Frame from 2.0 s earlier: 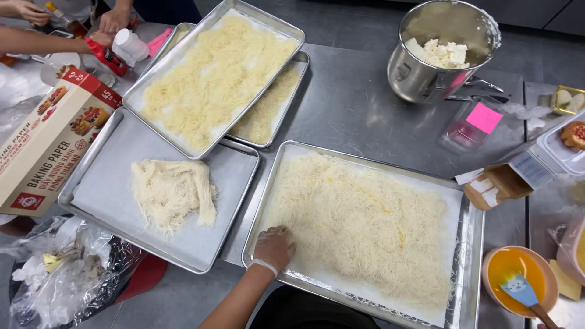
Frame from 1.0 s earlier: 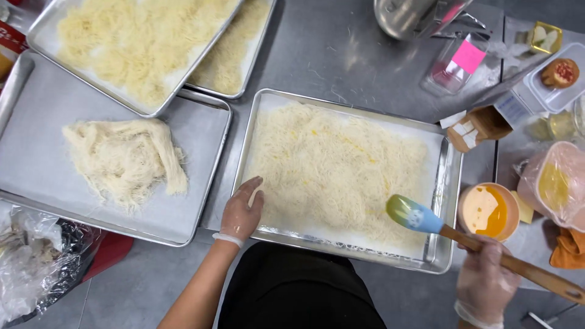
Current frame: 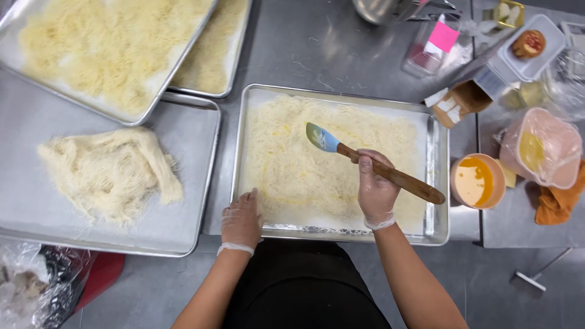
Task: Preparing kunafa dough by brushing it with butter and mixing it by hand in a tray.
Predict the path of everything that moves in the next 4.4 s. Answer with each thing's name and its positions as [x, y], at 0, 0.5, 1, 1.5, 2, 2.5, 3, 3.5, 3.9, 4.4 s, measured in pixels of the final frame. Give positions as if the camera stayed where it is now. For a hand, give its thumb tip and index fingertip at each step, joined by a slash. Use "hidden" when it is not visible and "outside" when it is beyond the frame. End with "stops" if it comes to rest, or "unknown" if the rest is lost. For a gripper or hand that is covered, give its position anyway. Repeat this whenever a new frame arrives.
blue silicone spatula with wooden handle: [373, 164] [494, 221] [514, 223] [528, 216] [488, 159] [409, 154] [461, 189] [505, 218] [535, 237] [506, 225]
left hand: [261, 216]/[253, 187] [262, 201]/[260, 189] [291, 197]/[294, 182] [277, 195]/[276, 180] [271, 198]/[263, 183] [277, 207]/[259, 187] [282, 208]/[265, 188] [284, 201]/[268, 183] [290, 204]/[275, 185] [285, 203]/[270, 187]
right hand: [361, 159]/[361, 153] [513, 225]/[496, 219] [521, 215]/[508, 212] [553, 220]/[534, 215] [492, 153]/[478, 148] [397, 146]/[389, 144] unknown

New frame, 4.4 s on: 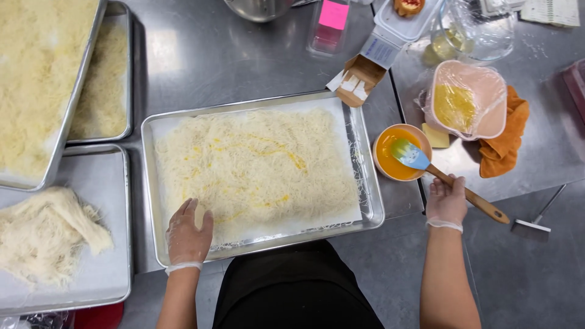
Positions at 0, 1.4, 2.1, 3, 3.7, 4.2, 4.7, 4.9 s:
blue silicone spatula with wooden handle: [449, 180] [256, 147] [474, 186] [450, 182] [364, 171] [465, 170] [450, 173] [463, 168]
left hand: [208, 213]/[193, 200] [207, 227]/[183, 209] [203, 222]/[191, 211] [202, 226]/[182, 216] [81, 225]/outside unknown
right hand: [464, 179]/[450, 176] [248, 144]/[249, 139] [483, 180]/[467, 178] [464, 173]/[449, 174] [354, 165]/[349, 163] [473, 164]/[460, 161] [465, 171]/[451, 168] [479, 169]/[464, 167]

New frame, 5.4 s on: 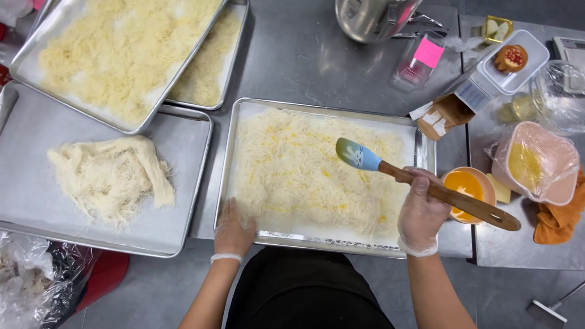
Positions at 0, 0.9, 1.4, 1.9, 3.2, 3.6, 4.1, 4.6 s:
blue silicone spatula with wooden handle: [425, 185] [278, 210] [536, 235] [535, 229] [311, 137] [435, 190] [521, 218] [521, 205]
left hand: [253, 219]/[230, 198] [249, 218]/[240, 212] [249, 216]/[241, 211] [278, 203]/[274, 187] [260, 204]/[239, 190] [257, 193]/[238, 186] [256, 192]/[239, 188] [262, 197]/[239, 191]
right hand: [419, 176]/[409, 171] [305, 207]/[305, 202] [532, 239]/[514, 234] [522, 228]/[507, 224] [337, 137]/[335, 132] [431, 189]/[430, 184] [511, 225]/[496, 218] [488, 209]/[474, 204]

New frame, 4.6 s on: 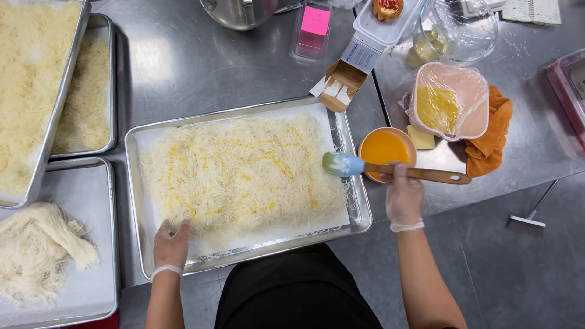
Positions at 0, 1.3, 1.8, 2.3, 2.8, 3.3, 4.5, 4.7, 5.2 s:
blue silicone spatula with wooden handle: [395, 170] [397, 157] [382, 164] stops
loose shredded kunafa dough with butter streaks: [242, 178] [242, 178] [257, 176] [244, 171] [231, 194] [251, 186] [250, 193] [241, 192] [242, 192]
left hand: [187, 221]/[166, 221] [199, 224]/[173, 224] [202, 222]/[195, 214] [211, 179]/[184, 168] [204, 202]/[202, 185] [198, 167]/[178, 151] [203, 191]/[203, 185] [223, 220]/[198, 198] [224, 217]/[210, 189]
right hand: [406, 166]/[395, 164] [417, 160]/[403, 161] [328, 199]/[334, 185] unknown

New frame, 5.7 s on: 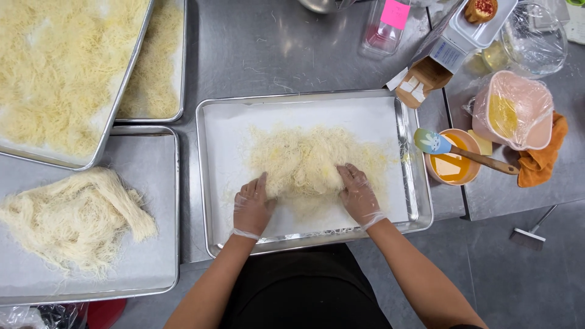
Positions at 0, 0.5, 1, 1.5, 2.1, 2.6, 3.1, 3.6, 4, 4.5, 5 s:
left hand: [276, 203]/[262, 172] [314, 192]/[276, 146] [283, 163]/[267, 148] [281, 169]/[268, 160] [297, 176]/[297, 165] [298, 180]/[287, 156] [289, 184]/[274, 163] [285, 178]/[277, 169] [260, 146]/[263, 156] [291, 198]/[267, 182] [276, 187]/[263, 161]
right hand: [341, 193]/[339, 164] [358, 163]/[374, 146] [325, 164]/[336, 152] [303, 186]/[307, 155] [299, 189]/[302, 152] [316, 176]/[321, 155] [304, 207]/[302, 166] [307, 184]/[299, 160] [304, 200]/[295, 173] [301, 190]/[298, 162] [291, 184]/[288, 154]

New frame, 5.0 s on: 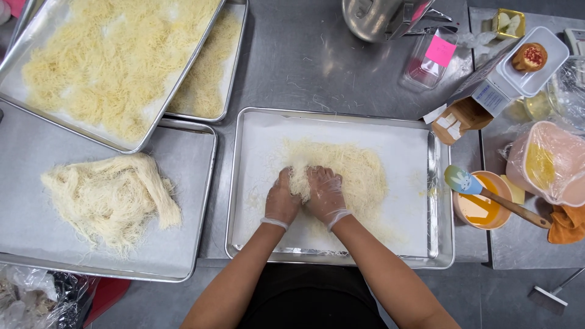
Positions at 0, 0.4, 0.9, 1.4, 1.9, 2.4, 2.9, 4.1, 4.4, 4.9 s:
loose shredded kunafa dough with butter streaks: [329, 183] [324, 186] [320, 185] [319, 181] [320, 179] [321, 181] [323, 181] [317, 195] [316, 190] [320, 192]
left hand: [296, 196]/[287, 170] [286, 197]/[279, 175] [320, 215]/[301, 165] [285, 176]/[289, 152] [295, 178]/[292, 173] [309, 172]/[298, 165] [301, 199]/[260, 168] [306, 200]/[285, 170] [303, 193]/[299, 173] [319, 229]/[304, 174]
right hand: [310, 196]/[311, 167] [316, 190]/[322, 157] [311, 226]/[312, 164] [334, 201]/[333, 173] [330, 201]/[336, 172] [327, 187]/[342, 177] [361, 174]/[378, 154] [299, 202]/[305, 175] [308, 204]/[322, 170] [328, 224]/[329, 188]

